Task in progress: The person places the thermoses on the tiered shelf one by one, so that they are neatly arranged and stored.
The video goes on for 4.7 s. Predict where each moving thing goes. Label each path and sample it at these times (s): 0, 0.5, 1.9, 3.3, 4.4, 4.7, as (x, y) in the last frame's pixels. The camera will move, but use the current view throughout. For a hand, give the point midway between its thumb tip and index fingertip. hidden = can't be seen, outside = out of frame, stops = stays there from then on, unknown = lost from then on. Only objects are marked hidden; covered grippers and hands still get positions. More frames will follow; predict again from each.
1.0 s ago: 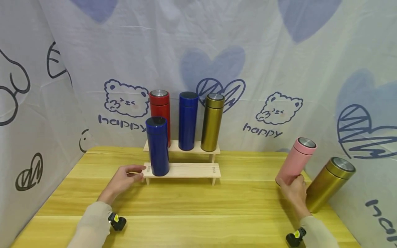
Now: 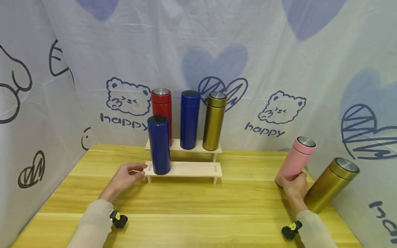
pink thermos: (295, 162) (288, 156) (265, 146) (242, 143) (226, 142) (223, 142)
right hand: (283, 173) (276, 167) (254, 158) (234, 155) (220, 155) (217, 155)

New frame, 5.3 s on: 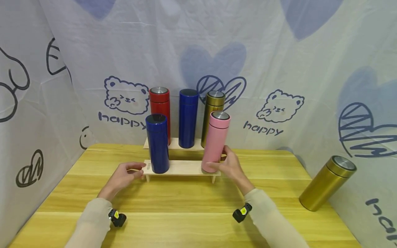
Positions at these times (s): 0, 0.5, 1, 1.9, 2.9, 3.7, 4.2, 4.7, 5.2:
pink thermos: (215, 142) (210, 143) (203, 143) (195, 143) (189, 144) (187, 144) stops
right hand: (210, 154) (205, 155) (199, 155) (192, 156) (187, 156) stops

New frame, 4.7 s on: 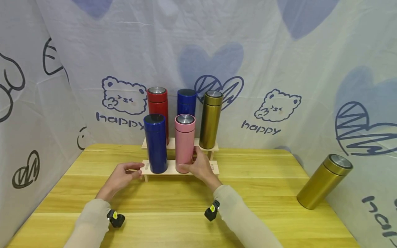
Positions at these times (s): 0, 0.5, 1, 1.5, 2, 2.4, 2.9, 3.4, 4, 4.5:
right hand: (183, 155) (183, 155) (183, 155) (189, 154) (210, 156) (229, 161) (246, 165) (266, 174) (294, 187) (306, 197)

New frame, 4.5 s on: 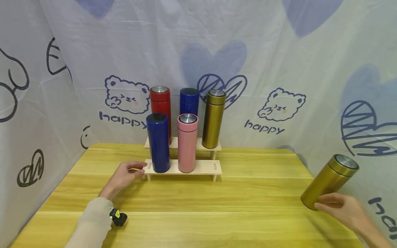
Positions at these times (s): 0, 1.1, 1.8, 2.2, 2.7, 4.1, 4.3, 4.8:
gold thermos: (330, 181) (330, 181) (330, 181) (322, 176) (295, 162) (244, 146) (239, 144) (229, 144)
right hand: (310, 197) (316, 193) (314, 191) (308, 185) (282, 173) (237, 157) (232, 156) (224, 155)

